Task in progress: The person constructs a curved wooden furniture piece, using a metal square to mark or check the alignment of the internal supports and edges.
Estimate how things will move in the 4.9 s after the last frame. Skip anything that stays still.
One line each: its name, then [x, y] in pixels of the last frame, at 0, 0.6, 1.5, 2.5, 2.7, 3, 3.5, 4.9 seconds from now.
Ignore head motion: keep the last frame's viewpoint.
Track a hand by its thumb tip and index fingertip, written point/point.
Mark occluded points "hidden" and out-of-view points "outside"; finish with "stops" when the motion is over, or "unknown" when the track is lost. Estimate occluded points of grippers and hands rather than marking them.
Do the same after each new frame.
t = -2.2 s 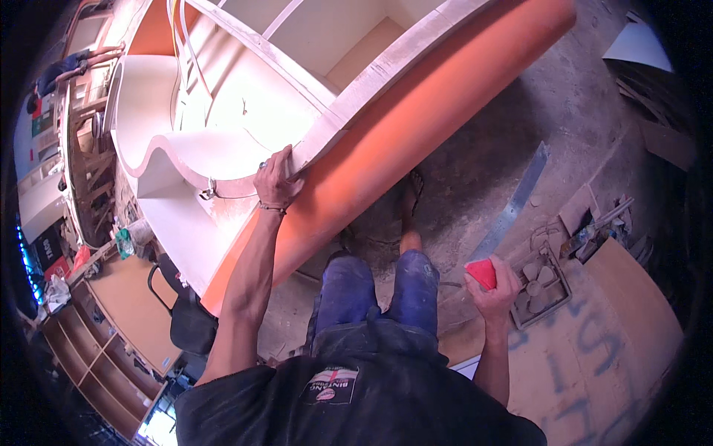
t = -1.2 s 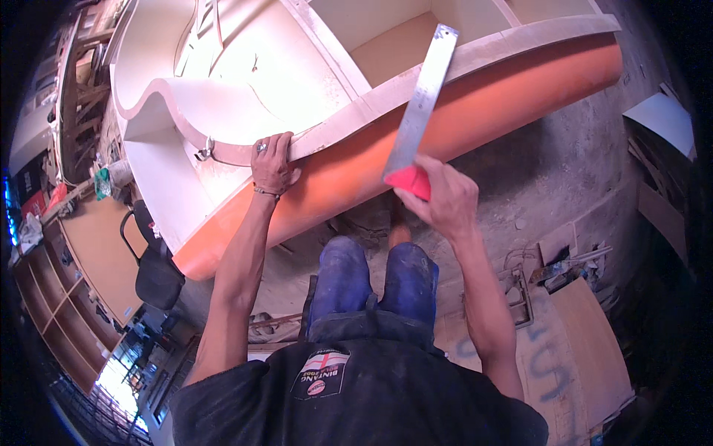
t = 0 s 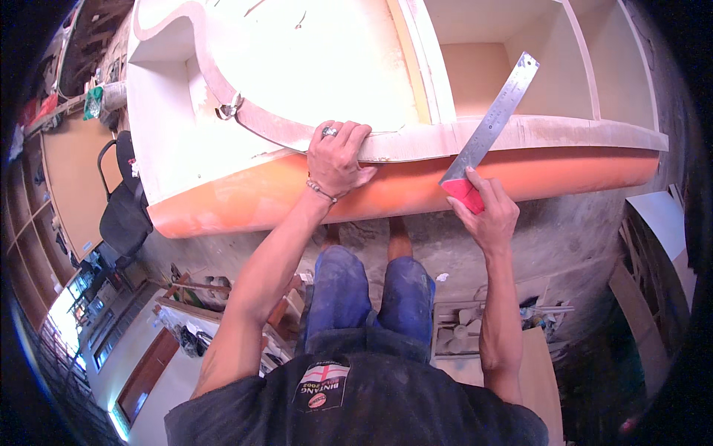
flat steel saw blade with red handle: [482, 139] [476, 132] [490, 120] [453, 129] [447, 122] [442, 124] [443, 115] [459, 147]
left hand: [368, 161]/[368, 131] [366, 165]/[367, 132] [361, 160]/[363, 130] [366, 157]/[368, 131] [367, 158]/[367, 131] [371, 159]/[368, 130] [386, 159]/[366, 130] [401, 148]/[416, 126]
right hand: [451, 199]/[468, 168] [445, 196]/[461, 170] [444, 175]/[463, 150] [424, 193]/[438, 169] [415, 190]/[429, 166] [404, 189]/[420, 165] [410, 175]/[427, 151] [407, 184]/[429, 168]

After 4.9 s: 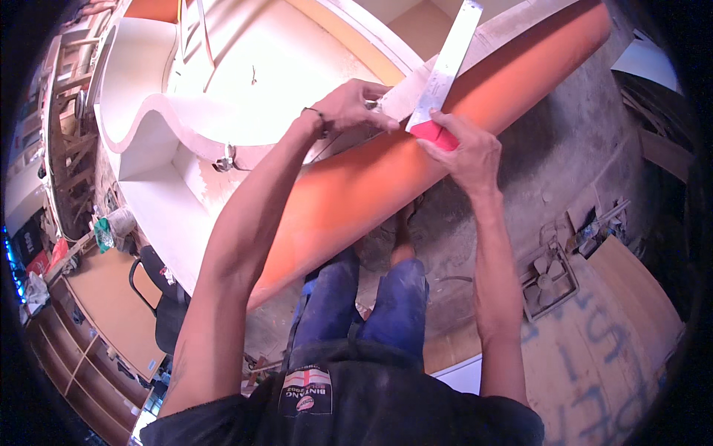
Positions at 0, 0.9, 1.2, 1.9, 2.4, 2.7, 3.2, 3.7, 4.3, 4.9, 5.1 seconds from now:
flat steel saw blade with red handle: [439, 84] [408, 93] [401, 95] [391, 101] [405, 109] [385, 112] [380, 110] [374, 120] [366, 110] stops
left hand: [392, 115]/[394, 94] [408, 98]/[407, 95] [406, 106]/[404, 98] [398, 86]/[390, 108] [348, 117]/[357, 101] [354, 91]/[367, 111] [343, 76]/[368, 110] [377, 135]/[376, 117] [371, 115]/[358, 127] [340, 145]/[340, 129] [322, 131]/[326, 120]
right hand: [417, 144]/[426, 117] [403, 167]/[409, 139] [395, 170]/[399, 142] [374, 166]/[382, 139] [387, 174]/[395, 147] [375, 185]/[380, 157] [367, 181]/[374, 154] [356, 188]/[363, 162] [344, 174]/[354, 149] [343, 174]/[353, 145] [343, 170]/[355, 141]

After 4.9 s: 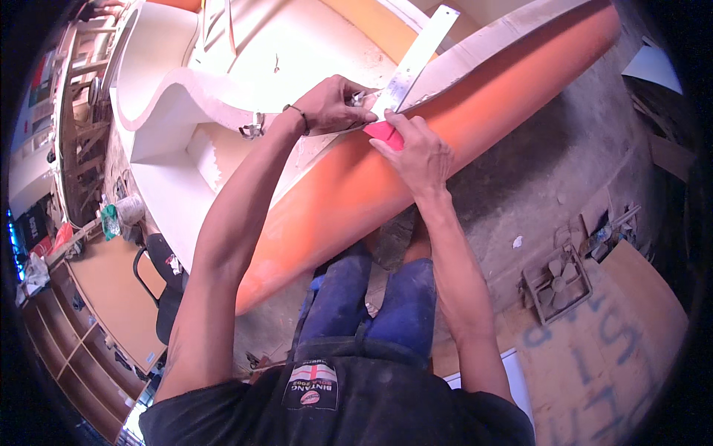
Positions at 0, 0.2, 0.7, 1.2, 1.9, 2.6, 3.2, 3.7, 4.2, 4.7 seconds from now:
flat steel saw blade with red handle: [399, 86] [402, 83] [430, 84] [461, 119] [388, 104] [391, 107] [399, 92] [389, 111] stops
left hand: [375, 117]/[373, 104] [357, 103]/[360, 94] [321, 82]/[326, 77] [396, 323]/[438, 302] [372, 283]/[398, 271] [389, 119]/[398, 88] [389, 105]/[395, 89] [357, 97]/[360, 98] [337, 118]/[342, 110] [337, 117]/[341, 108]
right hand: [376, 146]/[388, 117] [377, 141]/[391, 112] [405, 133]/[422, 107] [431, 178]/[447, 152] [363, 164]/[375, 139] [362, 164]/[375, 141] [357, 146]/[373, 125] [367, 170]/[377, 146] [377, 167]/[387, 144] [368, 169]/[379, 144]

